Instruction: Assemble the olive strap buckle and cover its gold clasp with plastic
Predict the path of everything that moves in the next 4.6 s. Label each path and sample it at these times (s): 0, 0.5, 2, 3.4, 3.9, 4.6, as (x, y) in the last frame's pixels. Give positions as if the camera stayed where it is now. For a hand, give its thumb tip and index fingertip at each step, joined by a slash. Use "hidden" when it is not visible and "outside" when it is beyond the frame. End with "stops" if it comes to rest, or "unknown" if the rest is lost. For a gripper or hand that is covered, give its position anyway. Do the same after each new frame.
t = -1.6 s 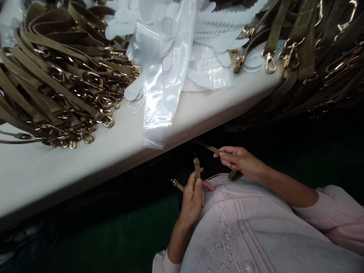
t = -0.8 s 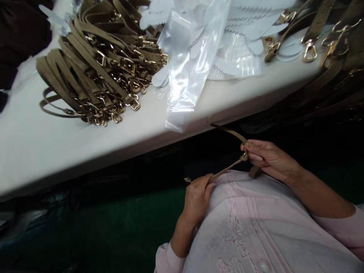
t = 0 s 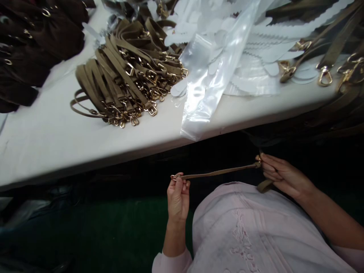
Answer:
short olive strap with gold buckle and clasp: (217, 173) (189, 176) (202, 187) (202, 168) (196, 166) (197, 168)
long olive strap: (262, 155) hidden (225, 177) (227, 161) (223, 164) (221, 169)
left hand: (179, 176)/(180, 174) (147, 173)/(150, 166) (198, 180)/(205, 173) (203, 168)/(202, 157) (198, 165)/(191, 154) (195, 170)/(199, 164)

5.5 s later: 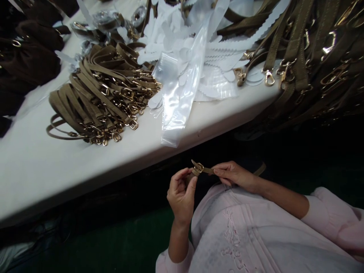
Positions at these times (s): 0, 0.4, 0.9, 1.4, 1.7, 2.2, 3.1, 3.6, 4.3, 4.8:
short olive strap with gold buckle and clasp: (192, 175) (201, 175) (202, 184) (197, 187) (199, 189) (206, 188) (204, 189) (206, 188) (205, 188) (206, 185)
long olive strap: (209, 171) (212, 171) (214, 179) (214, 182) (214, 183) (215, 186) (225, 173) (224, 169) (223, 171) (214, 177)
left hand: (195, 178)/(188, 170) (201, 181)/(200, 173) (206, 188)/(203, 178) (196, 187)/(198, 187) (197, 190)/(198, 189) (207, 188)/(208, 187) (213, 183)/(213, 185) (213, 181)/(212, 182) (212, 181)/(211, 182) (211, 187)/(210, 182)
right hand: (213, 170)/(208, 176) (215, 170)/(212, 178) (218, 170)/(213, 176) (224, 173)/(215, 179) (223, 179)/(226, 186) (217, 182)/(213, 181) (219, 173)/(215, 177) (220, 167)/(219, 175) (219, 180)/(216, 182) (222, 193)/(215, 193)

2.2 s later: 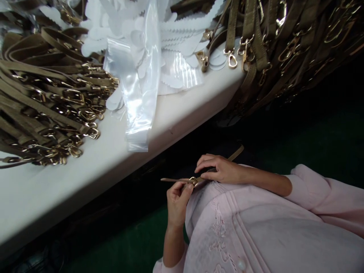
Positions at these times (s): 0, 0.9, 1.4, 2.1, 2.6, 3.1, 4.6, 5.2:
short olive strap with gold buckle and clasp: (191, 184) (190, 185) (191, 184) (191, 184) (190, 181) (188, 189) (193, 180) (181, 197)
long olive strap: (199, 180) (206, 165) (205, 162) (204, 164) (197, 172) (196, 180) (199, 176) (198, 177)
left hand: (192, 184)/(193, 182) (197, 178)/(199, 179) (198, 175)/(197, 175) (197, 175)/(197, 176) (195, 182)/(195, 177) (186, 187)/(190, 187) (194, 178)/(194, 177) (204, 179)/(204, 175)
right hand: (201, 176)/(197, 175) (200, 167)/(199, 171) (201, 160)/(202, 168) (201, 174)/(199, 176) (205, 187)/(198, 189) (205, 167)/(199, 170) (204, 178)/(193, 174) (200, 179)/(194, 175)

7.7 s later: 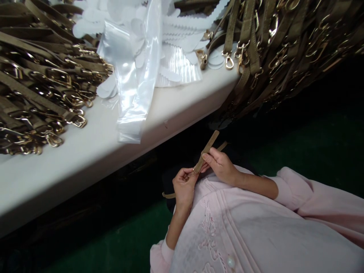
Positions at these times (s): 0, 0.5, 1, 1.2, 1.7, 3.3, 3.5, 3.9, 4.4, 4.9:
short olive strap with gold buckle and clasp: (172, 196) (171, 195) (185, 184) (191, 181) (194, 180) hidden hidden (168, 188) (165, 186) (162, 183)
long olive strap: (203, 158) (203, 168) (193, 172) (194, 177) (195, 179) hidden (200, 138) (199, 148) stops
left hand: (199, 170)/(196, 170) (198, 176)/(197, 176) (191, 180)/(189, 176) (193, 177)/(192, 175) (198, 179)/(194, 174) unknown
right hand: (202, 154)/(204, 160) (204, 186)/(198, 187) (204, 200)/(196, 202) (204, 179)/(196, 175) (201, 175)/(195, 174) unknown

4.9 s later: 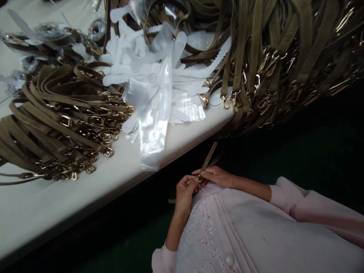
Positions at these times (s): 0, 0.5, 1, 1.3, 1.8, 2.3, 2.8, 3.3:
short olive strap with gold buckle and clasp: (175, 201) (175, 200) (177, 199) (176, 200) (187, 189) (189, 183) (197, 188) (194, 186)
long olive strap: (204, 168) (203, 167) (197, 167) (196, 177) (195, 184) (197, 177) (206, 182) (201, 182)
left hand: (198, 177)/(197, 181) (199, 176)/(196, 181) (199, 174)/(195, 180) (199, 177)/(195, 183) (188, 186)/(190, 183) (184, 178)/(191, 181) (199, 188)/(201, 187) (197, 185)/(202, 186)
right hand: (201, 172)/(192, 174) (200, 173)/(191, 174) (195, 173)/(189, 177) (197, 182)/(192, 186) (202, 181)/(198, 180) (205, 173)/(204, 176) (204, 193)/(196, 187) (194, 178)/(191, 175)

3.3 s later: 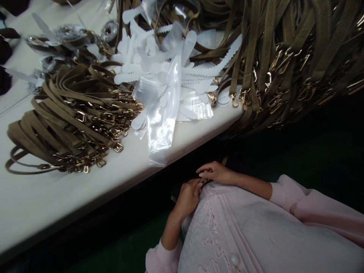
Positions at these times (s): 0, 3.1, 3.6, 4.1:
short olive strap with gold buckle and clasp: (199, 184) (184, 149) (180, 149) (190, 176)
left hand: (202, 184)/(206, 185) (189, 110)/(193, 113) (171, 106)/(173, 104) (182, 159)/(186, 140)

